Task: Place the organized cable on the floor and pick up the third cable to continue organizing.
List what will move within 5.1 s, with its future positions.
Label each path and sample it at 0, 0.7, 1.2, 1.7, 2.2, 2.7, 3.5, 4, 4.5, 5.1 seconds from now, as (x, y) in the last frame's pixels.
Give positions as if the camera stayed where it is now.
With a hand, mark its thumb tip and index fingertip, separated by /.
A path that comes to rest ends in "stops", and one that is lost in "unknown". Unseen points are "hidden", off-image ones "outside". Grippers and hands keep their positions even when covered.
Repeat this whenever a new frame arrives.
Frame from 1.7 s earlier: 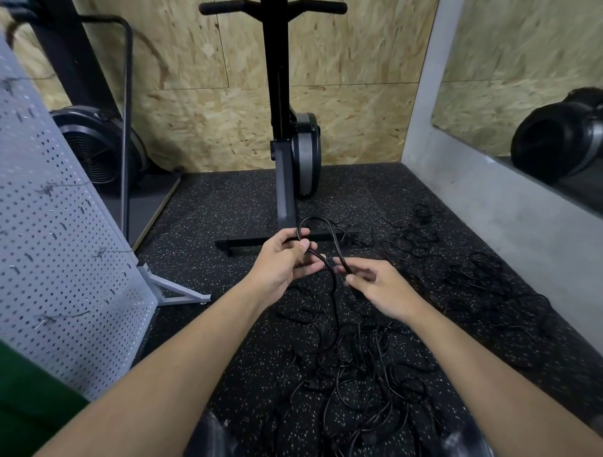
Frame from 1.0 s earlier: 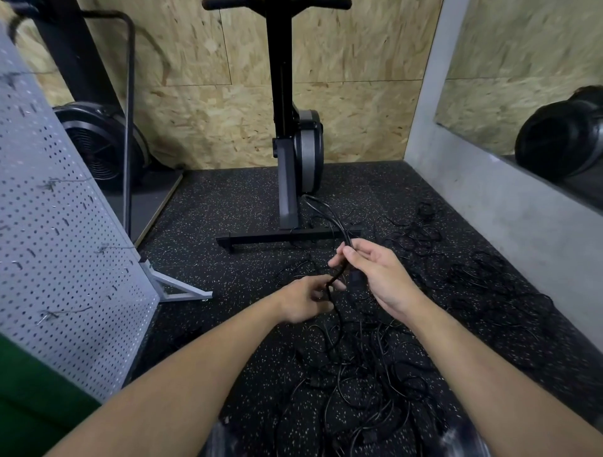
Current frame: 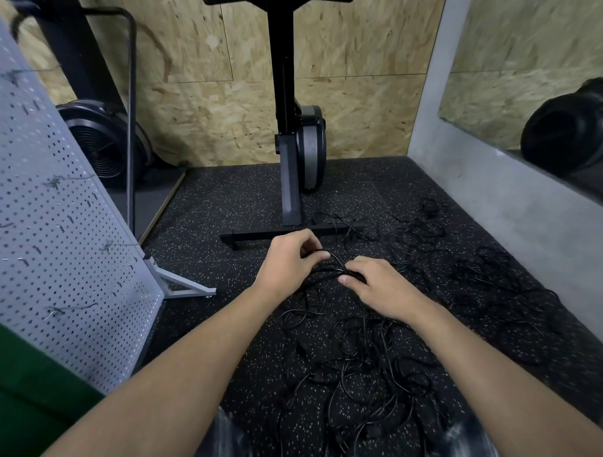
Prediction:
black power cable: (336, 267) (341, 242) (331, 247) (337, 250) (333, 260) (330, 260) (368, 250) (339, 274) (334, 272) (336, 269)
left hand: (329, 253)/(320, 253) (310, 262)/(313, 260) (304, 250)/(311, 243) (304, 233)/(321, 239) (304, 241)/(315, 246) (305, 245)/(313, 245) (328, 286)/(331, 282) (332, 270)/(311, 257) (322, 274)/(323, 254) (306, 258)/(321, 252)
right hand: (340, 276)/(342, 277) (359, 250)/(355, 258) (341, 263)/(342, 275) (348, 269)/(350, 282) (345, 281)/(347, 291) (339, 283)/(338, 275) (372, 256)/(370, 265) (335, 276)/(351, 291) (338, 286)/(344, 298) (347, 282)/(344, 291)

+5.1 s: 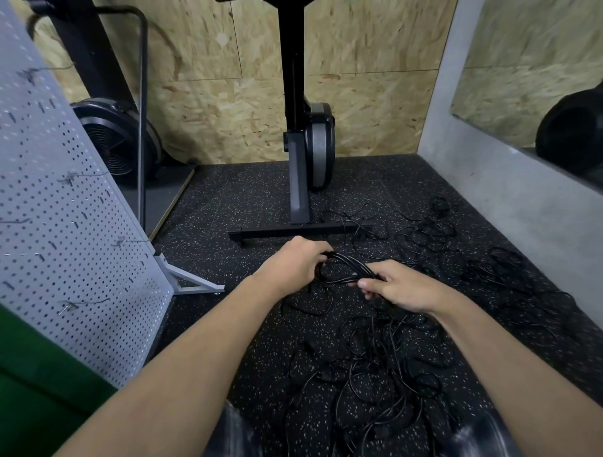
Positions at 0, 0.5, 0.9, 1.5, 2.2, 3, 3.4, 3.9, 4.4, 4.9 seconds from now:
black power cable: (347, 268) (344, 259) (341, 259) (359, 233) (380, 233) (340, 268) (347, 260) (345, 256) (345, 256) (364, 238)
left hand: (316, 256)/(331, 250) (324, 242)/(331, 240) (325, 241)/(333, 235) (318, 242)/(328, 241) (336, 266)/(335, 269) (331, 257)/(330, 248) (325, 266)/(320, 264) (319, 253)/(321, 255) (322, 246)/(324, 253) (339, 308)/(341, 305)
right hand: (358, 281)/(354, 290) (344, 277)/(338, 275) (342, 278)/(337, 278) (357, 249)/(351, 259) (383, 240)/(379, 250) (342, 278)/(351, 289) (350, 266)/(360, 284) (344, 272)/(339, 272) (344, 275)/(340, 277) (358, 255)/(347, 256)

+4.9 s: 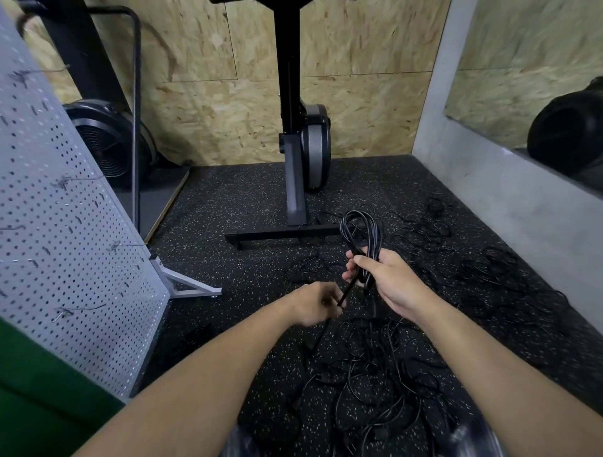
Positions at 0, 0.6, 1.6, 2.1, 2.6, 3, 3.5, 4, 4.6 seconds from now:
black power cable: (363, 240) (359, 252) (355, 280) (334, 296) (318, 289) (327, 301) (321, 311) (329, 254) (357, 250)
left hand: (339, 311)/(341, 308) (346, 277)/(340, 271) (340, 270)/(340, 261) (342, 286)/(346, 276) (309, 267)/(314, 264) (324, 268)/(330, 268) (330, 272)/(325, 268) (320, 261)/(326, 274) (339, 286)/(337, 291)
right hand: (357, 258)/(346, 259) (360, 265)/(362, 267) (346, 269)/(350, 284) (330, 302)/(330, 303) (325, 290)/(331, 303) (329, 302)/(350, 316) (326, 316)/(337, 322) (337, 265)/(333, 234) (364, 257)/(367, 231)

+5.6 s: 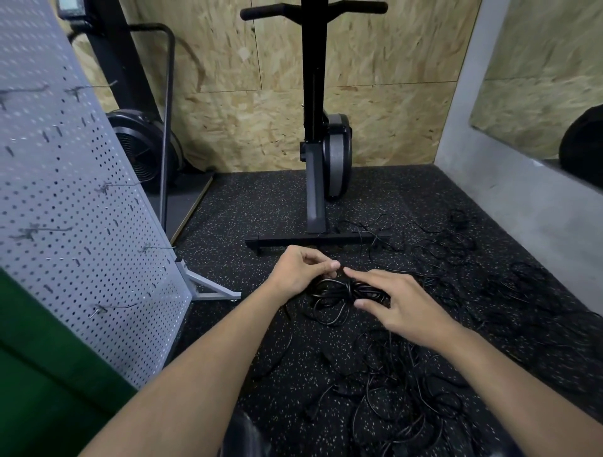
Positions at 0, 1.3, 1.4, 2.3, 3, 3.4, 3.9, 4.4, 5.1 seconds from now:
black power cable: (345, 292) (356, 284) (356, 284) (397, 266) (354, 291) (348, 293) (379, 254) (393, 264) (387, 255)
left hand: (337, 264)/(334, 270) (357, 252)/(340, 259) (356, 254)/(341, 263) (382, 282)/(378, 287) (353, 269)/(335, 265) (343, 271)/(340, 269) (339, 285)/(344, 280) (378, 267)/(372, 265) (373, 256)/(364, 254)
right hand: (354, 302)/(343, 265) (366, 295)/(363, 257) (366, 293)/(355, 262) (401, 277)/(406, 253) (364, 304)/(355, 264) (362, 301)/(345, 275) (388, 269)/(388, 242) (393, 278)/(392, 256) (390, 265)/(398, 246)

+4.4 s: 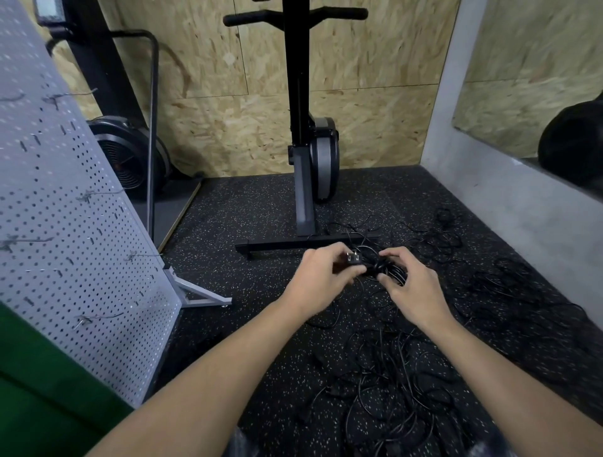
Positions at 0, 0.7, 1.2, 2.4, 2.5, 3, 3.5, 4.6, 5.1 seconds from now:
black power cable: (377, 264) (371, 255) (360, 257) (358, 261) (357, 262) (349, 277) (349, 291) (345, 293) (335, 290)
left hand: (362, 268)/(357, 265) (357, 256)/(348, 255) (343, 249)/(341, 248) (341, 267)/(341, 232) (338, 270)/(340, 234) (331, 278)/(343, 254) (328, 266)/(337, 271) (302, 276)/(306, 262) (318, 284)/(321, 278)
right hand: (378, 278)/(377, 256) (375, 265)/(382, 245) (362, 272)/(364, 250) (366, 277)/(359, 248) (365, 280)/(357, 250) (362, 290)/(346, 264) (364, 302)/(345, 279) (355, 305)/(347, 281) (349, 299)/(345, 275)

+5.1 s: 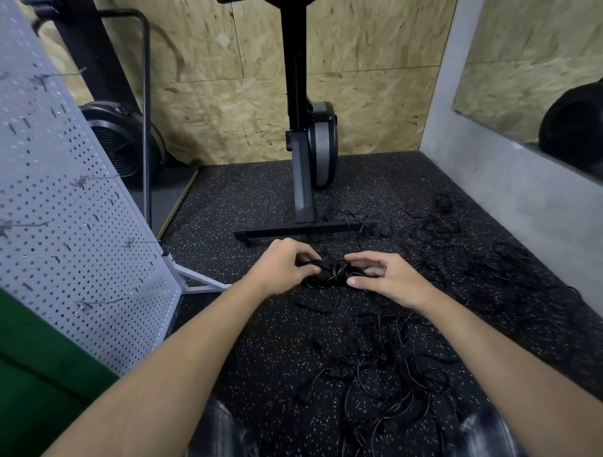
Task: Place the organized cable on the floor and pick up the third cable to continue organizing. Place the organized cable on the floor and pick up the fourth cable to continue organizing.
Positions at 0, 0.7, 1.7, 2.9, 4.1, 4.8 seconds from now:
black power cable: (334, 273) (241, 294) (226, 329) stops
black power cable: (318, 375) (318, 375) (318, 375) (318, 375) (318, 375) (338, 373)
left hand: (317, 267)/(320, 261) (229, 284)/(227, 292) (221, 332)/(222, 323) (357, 422)/(375, 403) (326, 362)/(334, 345) (324, 379)/(334, 368)
right hand: (349, 282)/(344, 259) (301, 324)/(298, 288) (274, 343)/(275, 315) (398, 421)/(395, 390) (376, 409)/(369, 386) (380, 408)/(372, 402)

